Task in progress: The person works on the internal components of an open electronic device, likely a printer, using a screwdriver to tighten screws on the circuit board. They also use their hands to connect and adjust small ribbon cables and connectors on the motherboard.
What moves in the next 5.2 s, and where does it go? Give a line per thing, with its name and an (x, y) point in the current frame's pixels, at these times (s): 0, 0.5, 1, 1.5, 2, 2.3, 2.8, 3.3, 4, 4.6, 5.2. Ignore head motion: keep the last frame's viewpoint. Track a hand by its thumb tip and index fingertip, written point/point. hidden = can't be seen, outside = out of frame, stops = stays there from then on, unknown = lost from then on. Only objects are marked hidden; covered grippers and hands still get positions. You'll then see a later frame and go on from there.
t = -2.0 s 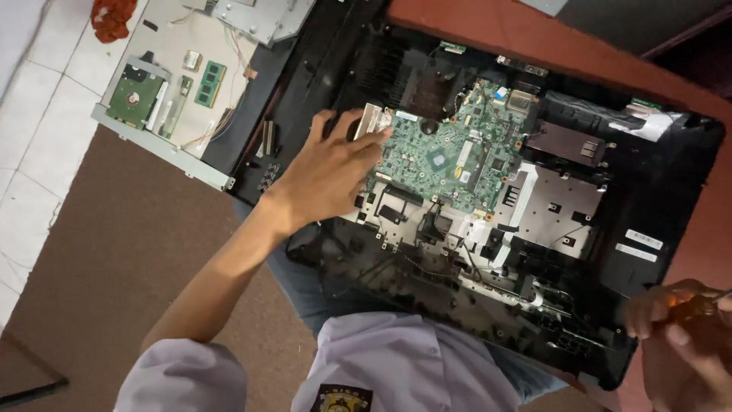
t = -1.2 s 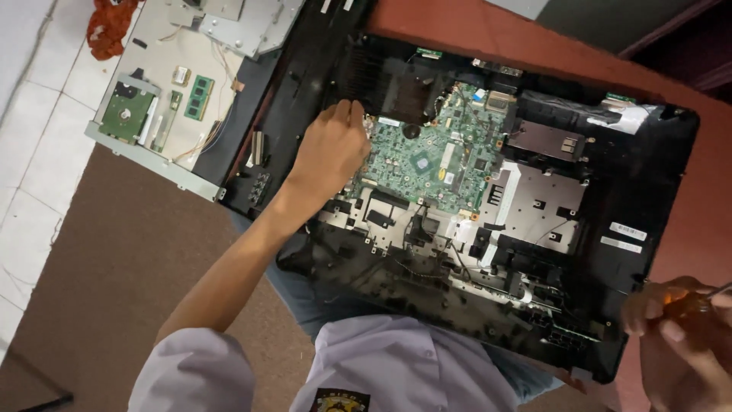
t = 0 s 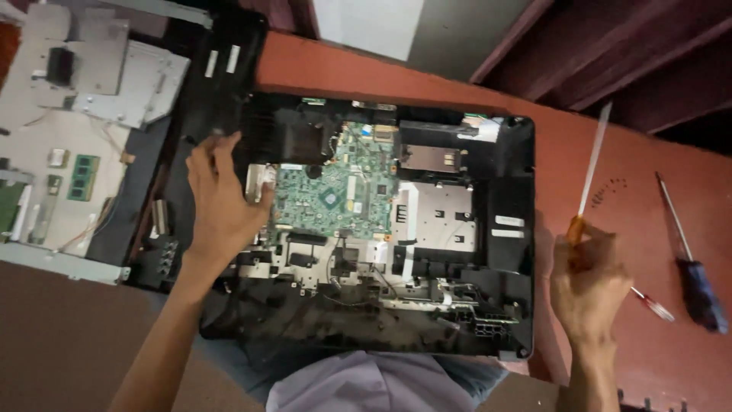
thin black antenna wire: hidden hidden (392, 136) (401, 114) (398, 116) (405, 113) (401, 118) (401, 119) (400, 125) (410, 110) (405, 105)
left hand: (266, 181)/(240, 137) (363, 169)/(375, 160) (384, 150)/(381, 152) (400, 127)/(400, 112) (394, 122)/(394, 115) (396, 120)/(395, 114) (396, 124)/(395, 115) (401, 145)/(395, 119) (395, 149)/(396, 128) (402, 113)/(409, 106) (395, 113)/(402, 109)
right hand: (568, 237)/(580, 231) (549, 242)/(559, 225) (400, 125)/(398, 119) (403, 107)/(407, 99) (417, 96)/(420, 94) (416, 103)/(414, 101) (406, 116)/(402, 114) (418, 122)/(407, 118) (414, 128)/(414, 126) (429, 113)/(416, 105) (433, 95)/(420, 101)

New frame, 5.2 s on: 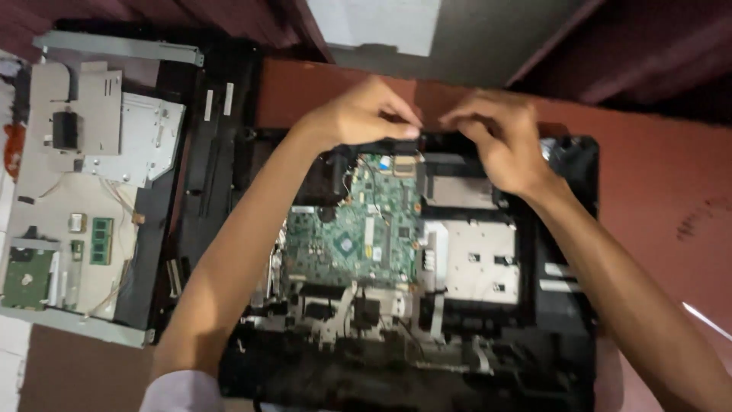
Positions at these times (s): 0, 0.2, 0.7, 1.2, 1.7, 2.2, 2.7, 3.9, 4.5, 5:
small silver wireless card: (77, 222) (77, 222) (77, 222) (77, 222) (77, 222) (77, 222) hidden (380, 206) (397, 206) (396, 208)
left hand: (415, 136)/(424, 128) (425, 131)/(429, 131) (428, 137)/(431, 135) (385, 130)/(385, 127) (24, 223)/(61, 257) (113, 251)/(97, 246) (86, 228)/(91, 215) (387, 218)/(390, 189) (401, 214)/(403, 199) (397, 211)/(401, 197)
right hand: (461, 117)/(444, 125) (461, 115)/(438, 125) (458, 109)/(436, 121) (452, 113)/(440, 120) (456, 133)/(451, 126) (595, 139)/(590, 137) (634, 200)/(638, 200) (430, 229)/(421, 225) (436, 231)/(429, 225) (437, 230)/(430, 225)

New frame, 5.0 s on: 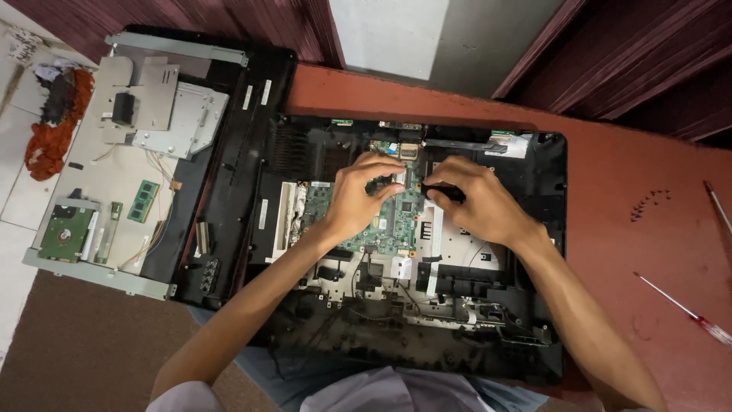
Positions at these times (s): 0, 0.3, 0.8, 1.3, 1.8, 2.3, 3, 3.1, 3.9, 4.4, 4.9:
right hand: (433, 194)/(428, 190) (433, 195)/(429, 190) (434, 196)/(428, 192) (433, 197)/(427, 190) (433, 196)/(429, 192) (431, 196)/(427, 192) (434, 196)/(428, 191) (434, 195)/(430, 191) (434, 196)/(429, 192) (432, 194)/(428, 190) (676, 218)/(666, 206)

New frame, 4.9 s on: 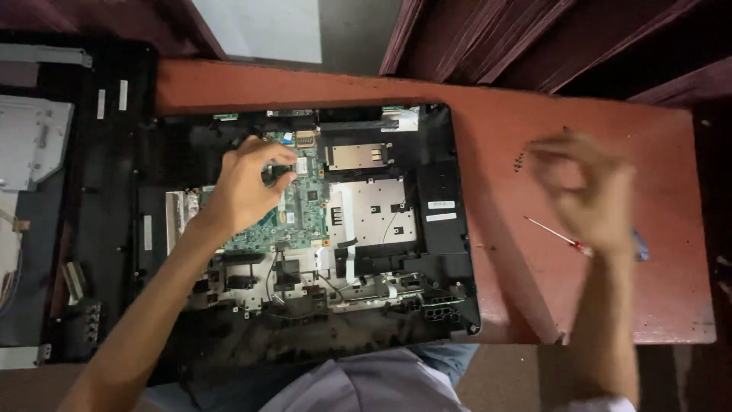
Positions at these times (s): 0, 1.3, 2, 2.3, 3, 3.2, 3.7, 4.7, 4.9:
orange-handled screwdriver: hidden hidden (470, 216) (473, 224) (478, 219) (479, 218) (491, 261) (439, 262) (433, 232)
tiny black screw: hidden hidden hidden hidden hidden hidden (383, 201) (287, 277) (283, 272)
left hand: (294, 177)/(296, 163) (469, 118)/(476, 113) (517, 165)/(518, 167) (523, 179)/(528, 167) (514, 160)/(547, 141) (558, 142)/(557, 145) (371, 209)/(367, 209) (286, 294)/(279, 284) (280, 291)/(269, 284)
right hand: (539, 162)/(530, 152) (483, 268)/(475, 218) (477, 248)/(486, 231) (474, 247)/(484, 231) (489, 243)/(488, 228) (493, 244)/(492, 233) (502, 275)/(506, 257) (460, 273)/(448, 246) (470, 225)/(474, 185)

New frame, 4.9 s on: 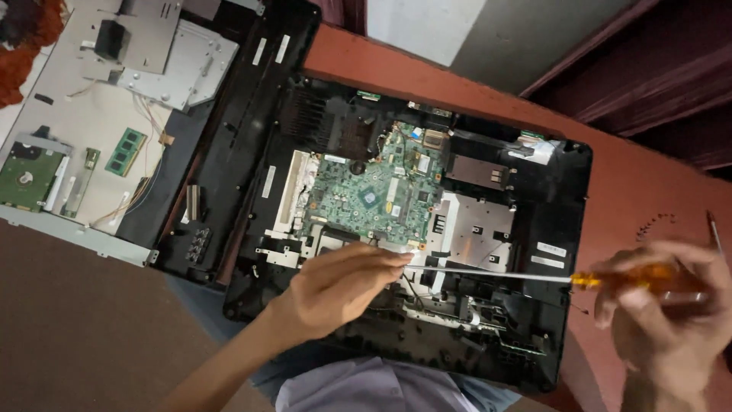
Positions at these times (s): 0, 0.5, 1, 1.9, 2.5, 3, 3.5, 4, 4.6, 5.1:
orange-handled screwdriver: (574, 279) (594, 165) (509, 144) (458, 133) (443, 133) (434, 141) (447, 116) (449, 117) (474, 94) (448, 131)
tiny black screw: (406, 265) (435, 178) (421, 165) (386, 165) (388, 173) hidden hidden hidden hidden hidden
left hand: (402, 283)/(398, 273) (383, 149)/(419, 139) (368, 185)/(414, 163) (374, 182)/(412, 163) (381, 182)/(414, 163) (458, 176)/(438, 77) (468, 139)/(432, 57) (452, 126)/(430, 38) (465, 129)/(436, 30) (472, 154)/(443, 36)
right hand: (628, 289)/(649, 248) (667, 158)/(647, 142) (537, 129)/(579, 88) (506, 118)/(512, 48) (450, 116)/(475, 86) (410, 127)/(514, 121) (421, 102)/(500, 83) (453, 114)/(445, 101) (425, 113)/(466, 68) (479, 104)/(434, 89)

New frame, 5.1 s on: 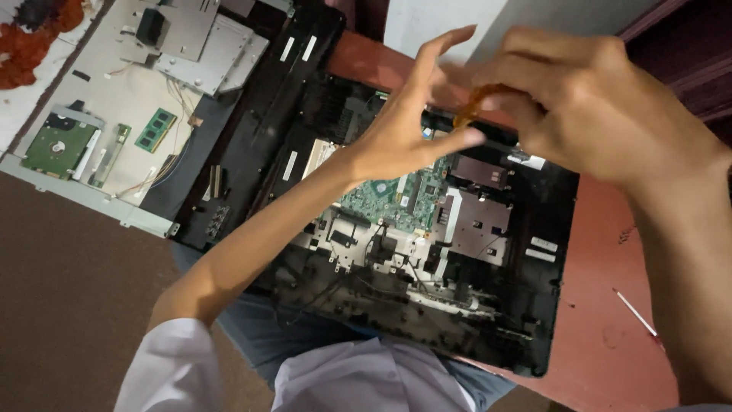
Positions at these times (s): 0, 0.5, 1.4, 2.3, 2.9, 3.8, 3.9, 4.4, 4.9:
orange-handled screwdriver: (467, 113) (468, 111) (373, 56) (322, 161) (337, 169) stops
left hand: (485, 137)/(468, 34) (486, 133)/(462, 51) (383, 61)/(381, 21) (385, 195)/(395, 180) (421, 174)/(425, 175) (407, 173)/(416, 171) (406, 176)/(415, 171) (402, 177)/(416, 169) (408, 174)/(410, 174)
right hand: (496, 90)/(460, 75) (443, 90)/(540, 103) (488, 276)/(462, 266) (443, 181)/(438, 160) (437, 175)/(434, 174) stops

